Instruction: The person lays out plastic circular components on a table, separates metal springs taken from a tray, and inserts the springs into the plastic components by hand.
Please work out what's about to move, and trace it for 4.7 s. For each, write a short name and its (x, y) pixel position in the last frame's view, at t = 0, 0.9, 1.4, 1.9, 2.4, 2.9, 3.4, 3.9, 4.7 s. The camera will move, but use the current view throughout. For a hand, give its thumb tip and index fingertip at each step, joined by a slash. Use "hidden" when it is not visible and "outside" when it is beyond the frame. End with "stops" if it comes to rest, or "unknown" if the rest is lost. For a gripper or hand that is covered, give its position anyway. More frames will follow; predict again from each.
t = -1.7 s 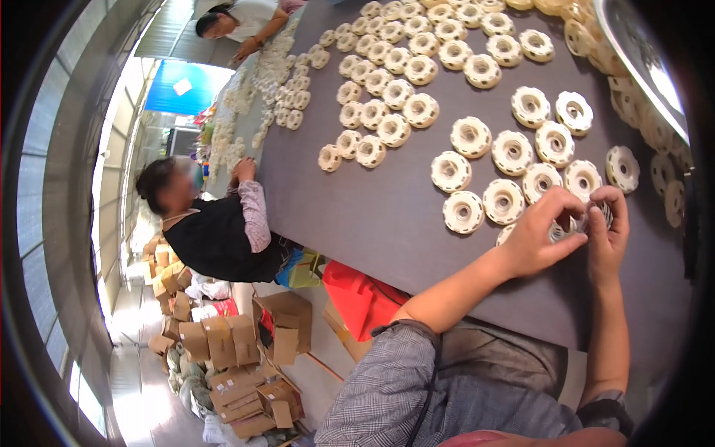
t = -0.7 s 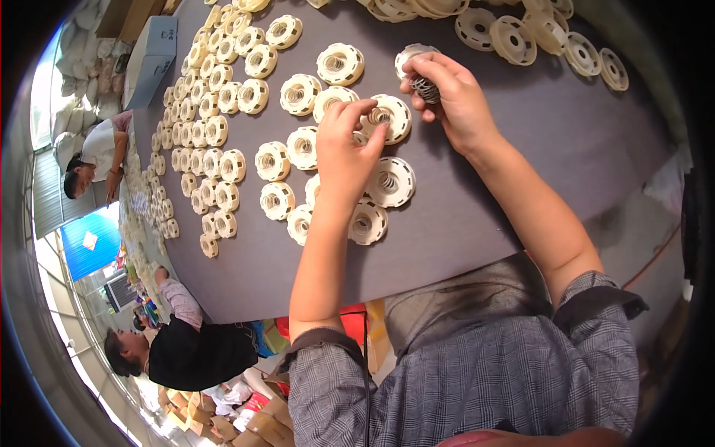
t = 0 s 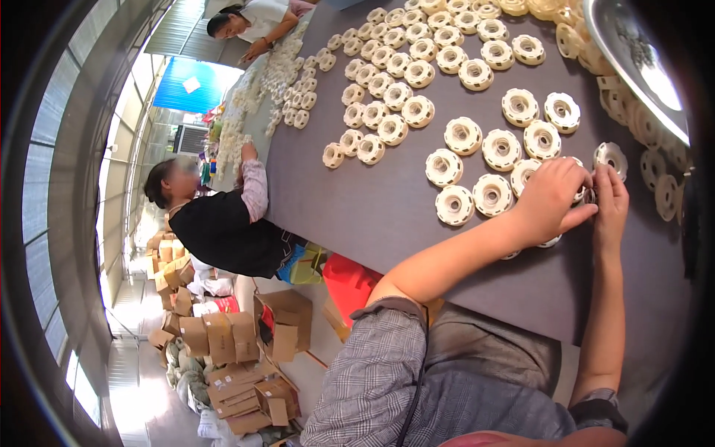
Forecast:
bunch of metal springs: (589, 196) (644, 179) (618, 179) (586, 184) hidden hidden hidden hidden hidden
metal coil spring: hidden (594, 138) (603, 150) (612, 163) (612, 163) hidden hidden hidden hidden
cream plastic disc: (520, 107) (520, 107) (520, 107) (520, 107) (520, 107) (520, 107) (500, 73) (524, 45) hidden
cream plastic disc: (562, 112) (562, 112) (562, 112) (562, 112) (562, 112) (562, 112) (536, 76) (544, 75) (544, 75)
cream plastic disc: (542, 140) (542, 140) (542, 140) (542, 140) (542, 140) (542, 140) (503, 104) (460, 86) hidden
cream plastic disc: (571, 177) (571, 177) (571, 177) (571, 177) (571, 177) (565, 171) (520, 137) (473, 113) hidden
cream plastic disc: (610, 161) (610, 161) (610, 161) (610, 161) (610, 161) (595, 152) (545, 109) (500, 83) hidden
cream plastic disc: (502, 150) (502, 150) (502, 150) (502, 150) (502, 150) (502, 150) (470, 110) (429, 97) hidden
cream plastic disc: (526, 177) (526, 177) (526, 177) (526, 177) (526, 177) (526, 177) (482, 145) (441, 126) hidden
cream plastic disc: (463, 135) (463, 135) (463, 135) (463, 135) (463, 135) (463, 135) (438, 121) (403, 112) hidden
cream plastic disc: (444, 168) (444, 168) (444, 168) (444, 168) (444, 168) (443, 166) (419, 153) (386, 146) hidden
cream plastic disc: (493, 194) (493, 194) (493, 194) (493, 194) (493, 194) (493, 194) (444, 155) (410, 139) hidden
cream plastic disc: (545, 225) (545, 225) (545, 225) (545, 225) (545, 225) (540, 219) (495, 180) (460, 151) (481, 155)
cream plastic disc: (502, 237) (502, 237) (502, 237) (502, 237) (502, 237) (501, 228) (464, 189) (428, 165) (452, 172)
cream plastic disc: (455, 205) (455, 205) (455, 205) (455, 205) (461, 204) (452, 201) (429, 191) (397, 173) (428, 184)
left hand: (590, 210)/(584, 186) (596, 150)/(598, 131) (614, 190)/(625, 169) (582, 195)/(580, 179) (485, 235)/(464, 194) (500, 251)/(458, 185) (466, 213)/(415, 158) (433, 192)/(382, 151) (538, 236)/(552, 179)
right hand: (599, 167)/(589, 175) (658, 166)/(645, 160) (645, 158)/(616, 143) (595, 160)/(573, 161) unknown

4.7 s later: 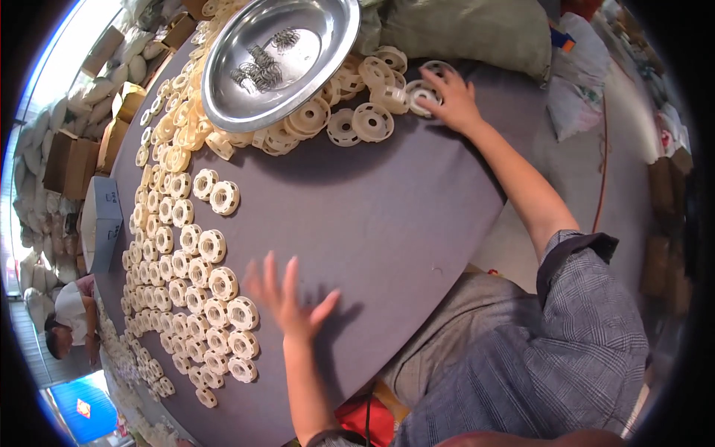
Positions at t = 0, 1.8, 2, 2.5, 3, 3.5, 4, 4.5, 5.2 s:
cream plastic disc: hidden (357, 245) (356, 244) (356, 223) (356, 211) (364, 217) (369, 224) stops
cream plastic disc: hidden (306, 198) (306, 198) (306, 199) (307, 225) (323, 222) stops
cream plastic disc: hidden (229, 233) (229, 233) (229, 233) (229, 233) (265, 240) (297, 239) (293, 252) (293, 252)
cream plastic disc: hidden hidden hidden (237, 181) (237, 181) (237, 181) (237, 181) (241, 187) (267, 217)
cream plastic disc: hidden (323, 147) (323, 147) (323, 147) (323, 147) (323, 147) (326, 144) (360, 118) (356, 145)
cream plastic disc: hidden hidden hidden hidden hidden hidden hidden (333, 145) (318, 161)
left hand: (337, 289)/(291, 259) (272, 280)/(264, 275) (294, 272)/(273, 261) (322, 216)/(304, 193) (283, 213)/(273, 224) (243, 240)/(249, 239) (288, 228)/(277, 214) (240, 202)/(238, 201) (271, 204)/(259, 190)
right hand: (416, 103)/(423, 70) (373, 260)/(330, 236) (373, 260)/(328, 236) (360, 234)/(351, 217) (359, 221)/(352, 208) (357, 211)/(359, 204) (339, 168)/(326, 145) (370, 99)/(367, 109) (342, 171)/(330, 155)

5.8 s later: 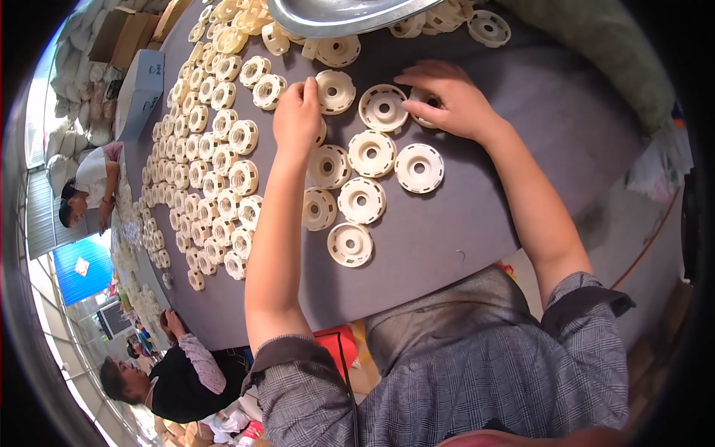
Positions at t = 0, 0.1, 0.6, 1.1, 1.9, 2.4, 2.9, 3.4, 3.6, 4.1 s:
cream plastic disc: (350, 244) (350, 244) (350, 244) (350, 244) (350, 244) (350, 244) (332, 259) (322, 266) (322, 267) (311, 258)
cream plastic disc: (425, 106) (423, 106) (406, 128) (406, 134) (406, 134) (406, 134) (387, 144) (370, 143) (363, 143) (346, 143)
cream plastic disc: (383, 107) (358, 136) (358, 136) (358, 136) (358, 136) (358, 136) (358, 136) (348, 133) (347, 135) (476, 115)
cream plastic disc: (333, 92) (328, 95) (320, 118) (320, 118) (320, 118) (320, 124) (308, 121) stops
cream plastic disc: (337, 48) (337, 48) (337, 48) (387, 90) (400, 77) (356, 88) stops
cream plastic disc: hidden hidden (310, 48) (367, 72) (323, 71) stops
cream plastic disc: hidden hidden hidden hidden (436, 61) (416, 78) (406, 85) (397, 91) stops
left hand: (316, 81)/(311, 84) (326, 86)/(309, 76) (335, 65)/(316, 53) (379, 84)/(360, 69) (399, 67)/(389, 72) (351, 136)/(323, 96) (366, 267)/(319, 229) (347, 271)/(307, 240) (343, 271)/(306, 241) (356, 269)/(307, 240)
right hand: (408, 107)/(401, 77) (406, 111)/(399, 78) (388, 146)/(374, 107) (392, 113)/(391, 57) (423, 66)/(441, 43) (398, 119)/(388, 72) (376, 143)/(358, 107) (373, 143)/(373, 141) (372, 144)/(372, 147) (482, 86)/(480, 90)

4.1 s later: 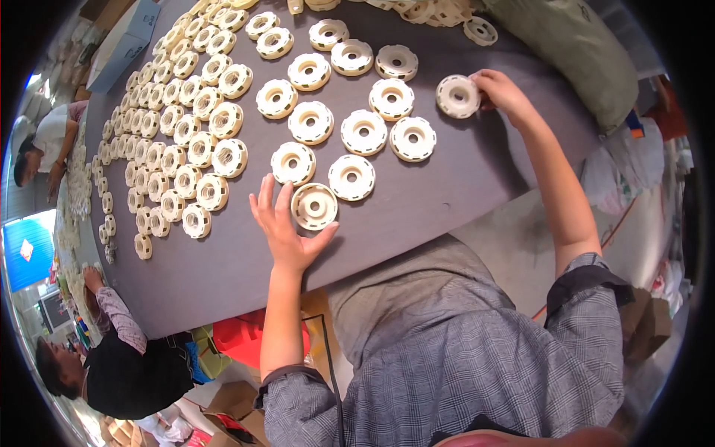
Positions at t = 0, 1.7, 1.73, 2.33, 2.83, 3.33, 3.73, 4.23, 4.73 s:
cream plastic disc: (458, 96) (396, 104) stops
cream plastic disc: hidden (428, 148) (434, 155) (405, 169) stops
cream plastic disc: (480, 30) (480, 30) (480, 30) (479, 29) (441, 106) (439, 142) stops
cream plastic disc: hidden hidden hidden hidden hidden (474, 20) (456, 106) stops
cream plastic disc: hidden hidden hidden hidden hidden hidden hidden (455, 57) (455, 73)
cream plastic disc: hidden hidden hidden hidden hidden hidden hidden (472, 55) (491, 62)
left hand: (336, 223)/(290, 184) (309, 212)/(277, 178) (314, 211)/(282, 177) (298, 199)/(256, 162) (276, 187)/(254, 154) (267, 188)/(253, 160) (272, 185)/(263, 156) (262, 185)/(258, 158) (258, 184)/(258, 159)
right hand: (468, 72)/(465, 77) (448, 138)/(443, 144) (455, 151)/(451, 156) (465, 49)/(482, 26) (457, 69)/(451, 80) (466, 30)/(478, 24) (466, 49)/(479, 40) (465, 63)/(476, 39) (492, 78)/(485, 49)

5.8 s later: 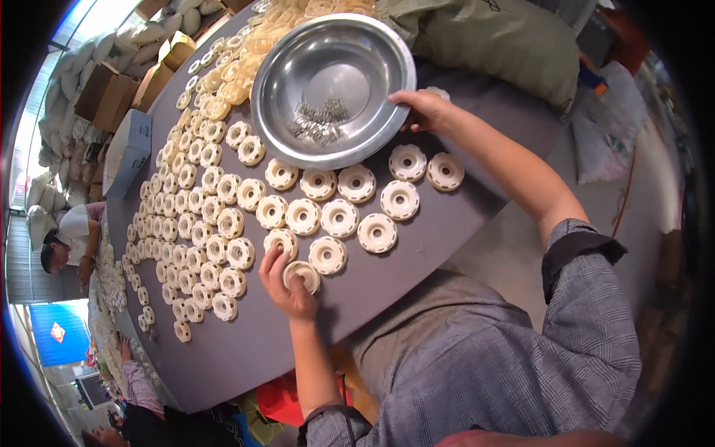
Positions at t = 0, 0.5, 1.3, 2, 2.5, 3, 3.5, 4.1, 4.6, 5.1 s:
round metal tray: (333, 91) outside outside outside stops
cream plastic disc: (437, 95) (437, 95) (437, 95) (437, 95) (434, 94) (423, 110) (424, 106) (425, 108) (421, 108) (428, 104)
cream plastic disc: hidden (356, 95) (356, 95) (379, 115) (406, 126) stops
cream plastic disc: hidden (311, 101) (311, 101) (317, 103) (343, 109) hidden hidden hidden hidden hidden
cream plastic disc: hidden hidden hidden (350, 84) (350, 84) (378, 101) (342, 114) stops
cream plastic disc: hidden hidden hidden (406, 67) (406, 67) (406, 67) (399, 70) (378, 107) stops
cream plastic disc: hidden hidden hidden hidden hidden hidden hidden (324, 111) (314, 106) (309, 106)
left hand: (293, 271)/(285, 252) (291, 273)/(284, 255) (286, 273)/(283, 258) (321, 119)/(318, 111) (328, 114)/(324, 105) (376, 115)/(373, 104) (392, 86)/(399, 67) (318, 104)/(311, 94) (334, 111)/(322, 92) (340, 300)/(283, 287)
right hand: (387, 96)/(389, 110) outside outside/(508, 8) (387, 111)/(385, 114) (428, 93)/(428, 79) (414, 100)/(409, 83) (425, 84)/(419, 82) (416, 91)/(412, 85) (409, 99)/(405, 88) (441, 169)/(443, 124)

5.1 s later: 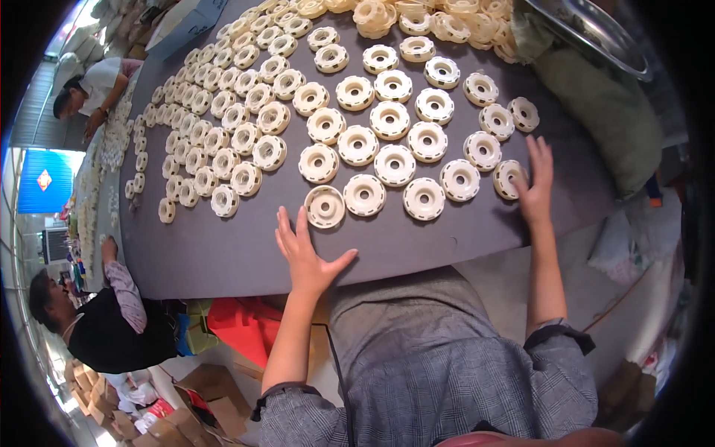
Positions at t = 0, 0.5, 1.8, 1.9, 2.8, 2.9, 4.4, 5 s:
round metal tray: (592, 34) (592, 34) (557, 168) (560, 173) (551, 174) stops
bunch of metal springs: hidden hidden hidden hidden (437, 206) (420, 205) (408, 160) (404, 172)
metal coil spring: hidden hidden hidden hidden hidden hidden (303, 200) (321, 225)
cream plastic disc: (511, 179) (488, 166) hidden hidden hidden hidden hidden hidden
left hand: (351, 249)/(301, 209) (318, 221)/(288, 195) (347, 232)/(348, 202) (378, 227)/(381, 197) (425, 227)/(430, 196) (413, 225)/(415, 194) (293, 205)/(298, 202) (329, 235)/(321, 215)
right hand: (506, 178)/(530, 140) (583, 63)/(584, 76) (577, 235)/(566, 231) (576, 235)/(565, 228) (438, 217)/(429, 186) (425, 218)/(414, 193) (392, 172)/(395, 144) (403, 165)/(387, 161)

